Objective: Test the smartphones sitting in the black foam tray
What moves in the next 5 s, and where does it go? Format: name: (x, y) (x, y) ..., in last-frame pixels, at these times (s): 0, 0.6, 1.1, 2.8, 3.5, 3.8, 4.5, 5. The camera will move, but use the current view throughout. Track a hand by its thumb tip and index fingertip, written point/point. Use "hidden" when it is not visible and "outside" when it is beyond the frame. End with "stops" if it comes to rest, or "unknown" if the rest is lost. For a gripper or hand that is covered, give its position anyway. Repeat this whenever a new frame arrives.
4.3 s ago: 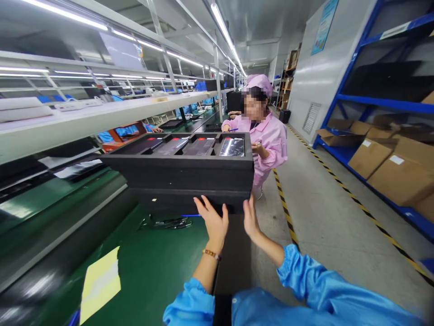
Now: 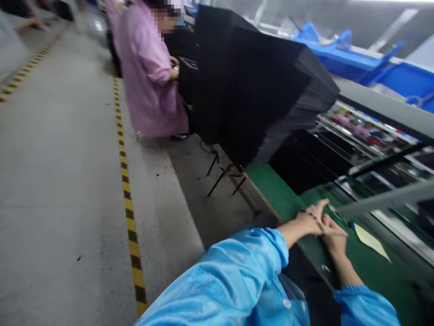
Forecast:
black foam tray of phones: (335, 145) (335, 145) (335, 145) (414, 242) (339, 248) (345, 256) (355, 260) (355, 260)
blue-edged smartphone: hidden hidden hidden hidden (317, 208) (302, 215) (317, 217) (317, 217)
blue-edged smartphone: hidden hidden hidden (391, 213) (328, 244) (336, 243) (352, 246) (352, 246)
blue-edged smartphone: (333, 140) (333, 140) (333, 140) (420, 257) (371, 283) (375, 272) (384, 278) (384, 278)
blue-edged smartphone: (334, 144) (334, 144) (334, 144) (425, 311) outside (419, 307) (432, 317) (432, 317)
right hand: (322, 216)/(319, 225) (309, 214)/(312, 216) (326, 204)/(322, 203) outside outside (428, 310)/(419, 300) (425, 309)/(426, 316) (428, 315)/outside

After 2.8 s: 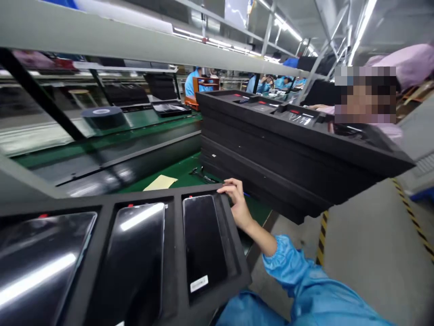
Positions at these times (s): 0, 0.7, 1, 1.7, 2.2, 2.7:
black foam tray of phones: (108, 263) outside (156, 314) (171, 257) stops
blue-edged smartphone: (37, 272) outside outside (149, 272) stops
blue-edged smartphone: (134, 263) (189, 275) (176, 272) (186, 238) stops
blue-edged smartphone: (204, 243) (224, 232) (204, 231) (210, 210) stops
right hand: (214, 206)/(218, 194) (219, 204)/(214, 197) (207, 198)/(203, 195) (206, 209)/(211, 198) (209, 212)/(217, 204) (193, 237)/(194, 226)

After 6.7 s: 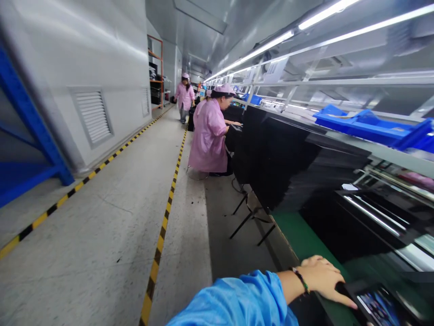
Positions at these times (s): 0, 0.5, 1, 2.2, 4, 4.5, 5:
black foam tray of phones: (387, 306) (387, 306) (387, 306) (387, 306) (387, 306) (387, 306) outside
left hand: (367, 310)/(342, 292) (351, 292)/(350, 278) (371, 301)/(383, 313) (376, 290)/(382, 293) unknown

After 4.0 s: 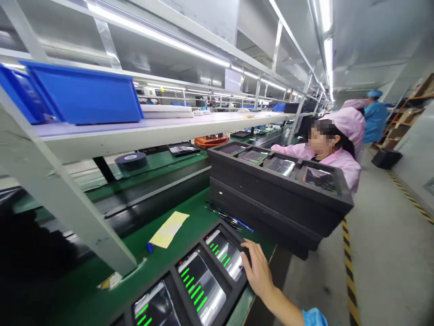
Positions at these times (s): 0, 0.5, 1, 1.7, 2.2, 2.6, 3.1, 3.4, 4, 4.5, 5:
black foam tray of phones: (180, 290) (180, 290) (177, 318) stops
blue-edged smartphone: (226, 254) (226, 254) (226, 254) (226, 254) (226, 254) (226, 254) (226, 254) (226, 254) (226, 250) (238, 256) (238, 256)
right hand: (243, 252)/(240, 245) (246, 250)/(242, 241) (241, 256)/(236, 238) (239, 265)/(233, 255) (239, 270)/(227, 260) (207, 295)/(197, 284) (219, 259)/(207, 249) (227, 259)/(221, 249) (229, 236)/(225, 231) (235, 230)/(230, 232) (193, 293)/(193, 263)

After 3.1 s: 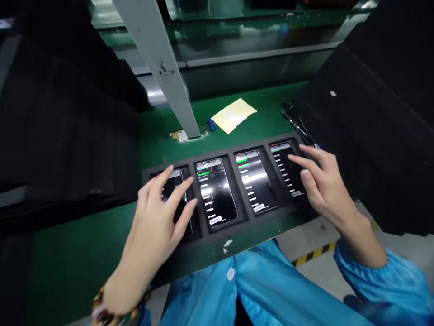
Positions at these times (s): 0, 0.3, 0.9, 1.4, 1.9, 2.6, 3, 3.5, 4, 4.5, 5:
blue-edged smartphone: (176, 201) (176, 201) (176, 201) (176, 201) (176, 201) (176, 201) (176, 201) (176, 201) (176, 201) (176, 201) (167, 211)
blue-edged smartphone: (216, 192) (216, 192) (216, 192) (216, 192) (216, 192) (216, 192) (216, 192) (211, 196) (219, 213) stops
blue-edged smartphone: (256, 181) (256, 181) (256, 181) (256, 181) (256, 181) (260, 192) (263, 199) stops
blue-edged smartphone: (290, 168) (290, 168) (295, 168) (303, 180) (299, 184) stops
left hand: (195, 201)/(195, 179) (192, 210)/(191, 188) (165, 205)/(158, 186) (165, 195)/(159, 184) (159, 199)/(159, 190) (158, 202)/(161, 197) (157, 203)/(158, 200) (152, 205)/(152, 204) (151, 205)/(153, 204) (147, 206)/(153, 206) (138, 208)/(145, 210)
right hand: (299, 176)/(286, 157) (306, 181)/(297, 166) (325, 159)/(307, 150) (338, 156)/(310, 154) (255, 186)/(258, 161) unknown

